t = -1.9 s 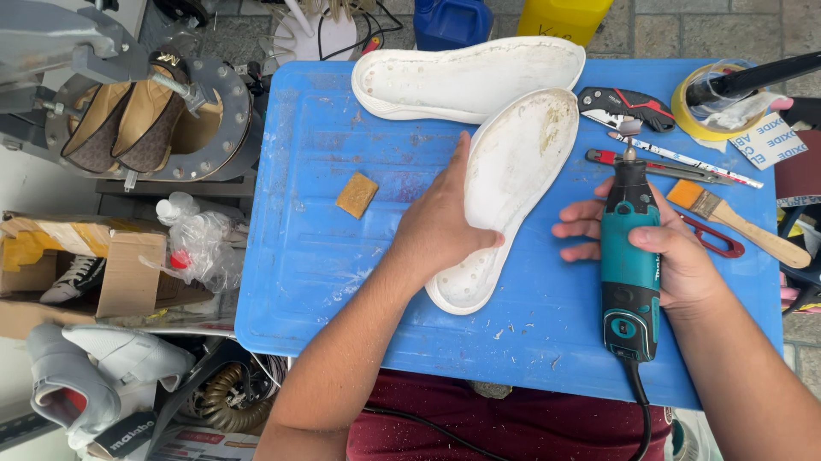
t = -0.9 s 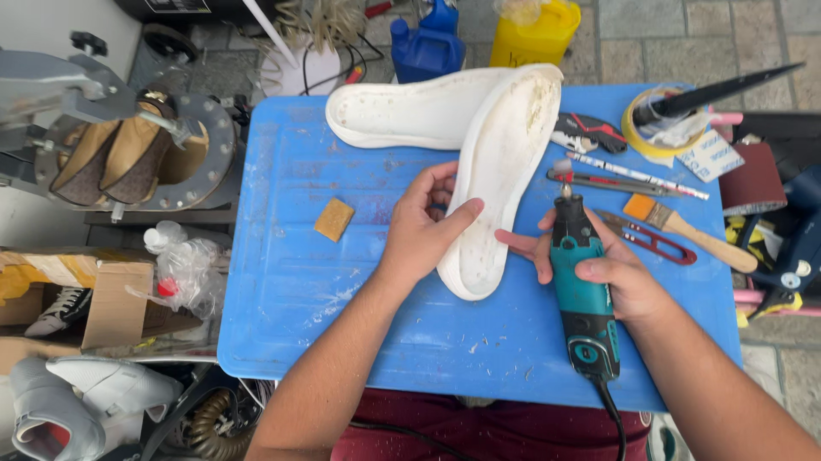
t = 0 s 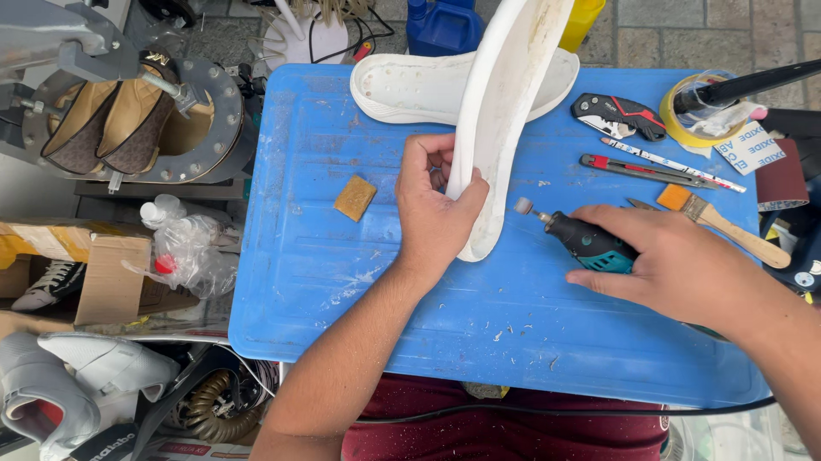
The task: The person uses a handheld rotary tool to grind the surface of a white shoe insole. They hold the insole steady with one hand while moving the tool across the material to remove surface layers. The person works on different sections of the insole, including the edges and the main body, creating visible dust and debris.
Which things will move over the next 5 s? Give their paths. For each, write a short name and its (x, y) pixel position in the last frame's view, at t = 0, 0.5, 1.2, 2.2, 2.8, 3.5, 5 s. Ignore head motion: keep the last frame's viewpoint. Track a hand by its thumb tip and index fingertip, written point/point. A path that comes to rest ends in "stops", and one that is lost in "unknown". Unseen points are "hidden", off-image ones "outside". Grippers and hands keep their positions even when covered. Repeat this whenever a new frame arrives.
teal and black corded rotary tool: (622, 260) (585, 253) (574, 264) (582, 253) (580, 256) (580, 251) (576, 261)
left hand: (478, 171)/(457, 142) (484, 181)/(462, 148) (487, 183)/(463, 149) stops
right hand: (570, 283)/(575, 221) (563, 273)/(543, 212) (557, 284)/(536, 227) (561, 272)/(543, 213) (562, 276)/(543, 217) (564, 271)/(546, 210) (559, 279)/(539, 221)

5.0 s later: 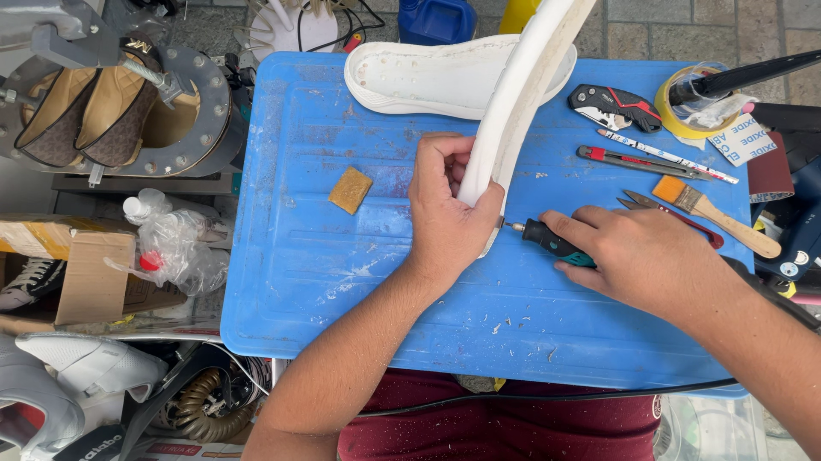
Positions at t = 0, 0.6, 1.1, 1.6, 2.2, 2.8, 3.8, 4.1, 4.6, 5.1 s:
white shoe sole with stained toe: (513, 109) (511, 111) (511, 111) (510, 108) (513, 108) (524, 98) stops
teal and black corded rotary tool: (577, 255) (572, 261) (574, 257) (574, 252) (572, 261) (591, 235) (584, 242) (587, 236) (585, 240) (580, 244)
left hand: (492, 179)/(471, 144) (493, 177)/(471, 144) (492, 179)/(471, 144) (491, 178)/(468, 145) (491, 178)/(467, 148) (496, 171)/(480, 129) stops
right hand: (561, 273)/(541, 216) (559, 280)/(539, 222) (560, 275)/(542, 218) (560, 275)/(544, 215) (557, 276)/(543, 218) (573, 251)/(567, 192) (570, 261)/(561, 201) (571, 256)/(563, 196) (568, 258)/(559, 199) (564, 262)/(555, 203)

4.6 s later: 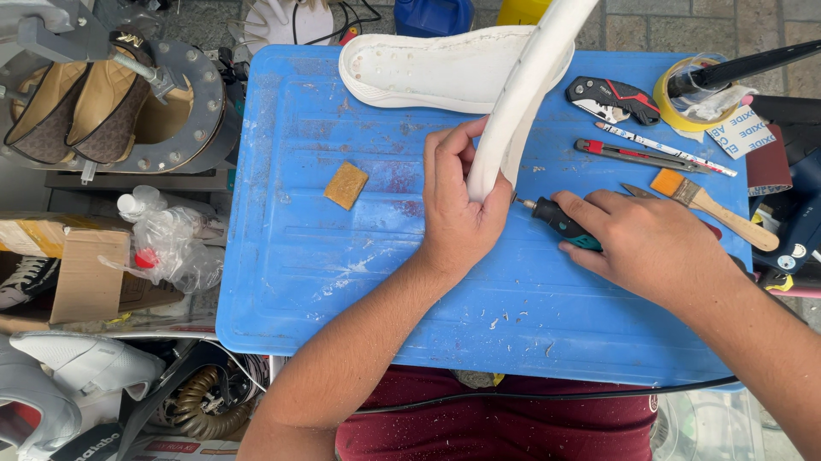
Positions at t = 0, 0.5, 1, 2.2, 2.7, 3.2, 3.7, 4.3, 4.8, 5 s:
white shoe sole with stained toe: (523, 92) (521, 91) (516, 91) (506, 92) (507, 93) (486, 80) (408, 131) (393, 204) (402, 214) (395, 221)
teal and black corded rotary tool: (584, 236) (578, 240) (577, 236) (575, 240) (573, 249) (626, 251) (617, 245) (584, 252) stops
left hand: (494, 168)/(481, 123) (490, 168)/(477, 123) (490, 167)/(475, 121) (485, 164)/(467, 123) (485, 166)/(469, 124) (476, 150)/(445, 119) (457, 185)/(428, 149) (405, 252)/(348, 219) (525, 282)/(506, 233) (511, 278)/(505, 237)
right hand: (567, 254)/(558, 194) (562, 258)/(554, 198) (562, 255)/(555, 195) (558, 260)/(551, 201) (561, 268)/(550, 209) (581, 269)/(584, 201) (621, 230)/(586, 191) (579, 229)/(556, 196) stops

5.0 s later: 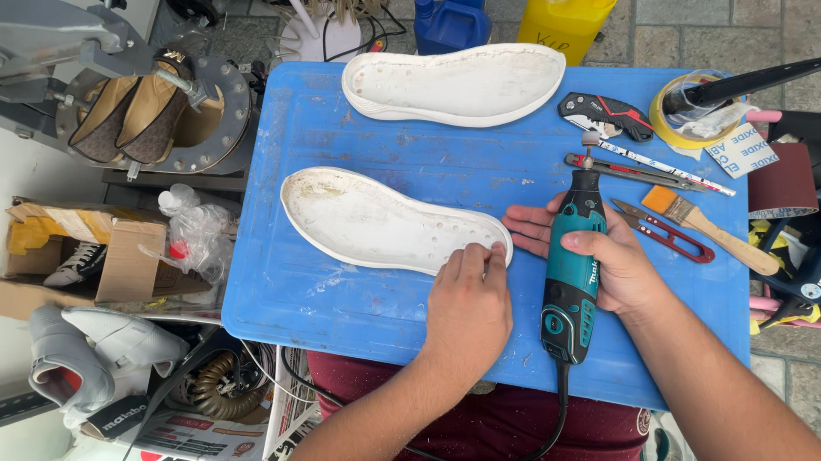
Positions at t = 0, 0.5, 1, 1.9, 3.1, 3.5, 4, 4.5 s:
white shoe sole with stained toe: (391, 224) (392, 232) (398, 237) (444, 158) (497, 101) (485, 105) (497, 110) (510, 111)
teal and black corded rotary tool: (575, 262) (575, 263) (577, 263) (570, 263) (602, 257) (582, 255) (580, 249) (577, 258)
left hand: (501, 285)/(496, 245) (508, 267)/(489, 267) (380, 237)/(359, 217) (472, 265)/(473, 172) (475, 170)/(440, 155) (471, 172)/(443, 159) (484, 183)/(456, 171) (489, 189)/(461, 181)
right hand: (565, 238)/(550, 205) (565, 239)/(548, 206) (569, 237)/(555, 204) (559, 236)/(550, 206) (569, 271)/(578, 210) (560, 268)/(557, 211) (566, 266)/(559, 208) (563, 274)/(554, 220)

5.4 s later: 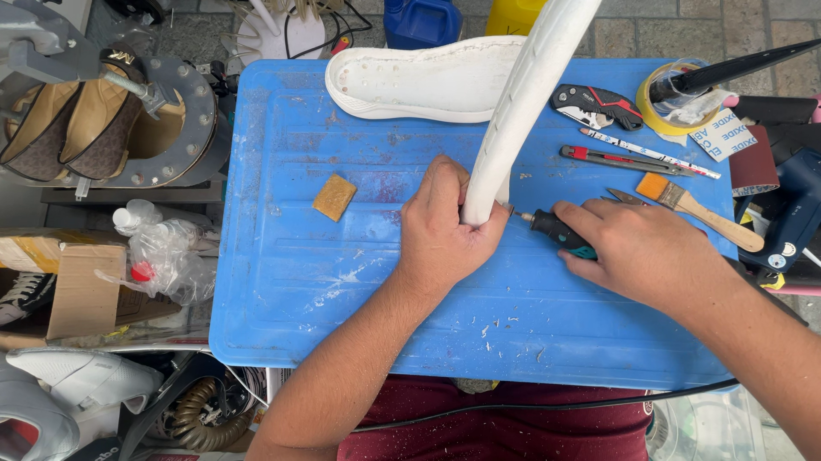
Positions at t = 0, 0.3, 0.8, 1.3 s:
white shoe sole with stained toe: (520, 102) (502, 111) (495, 110) (495, 110)

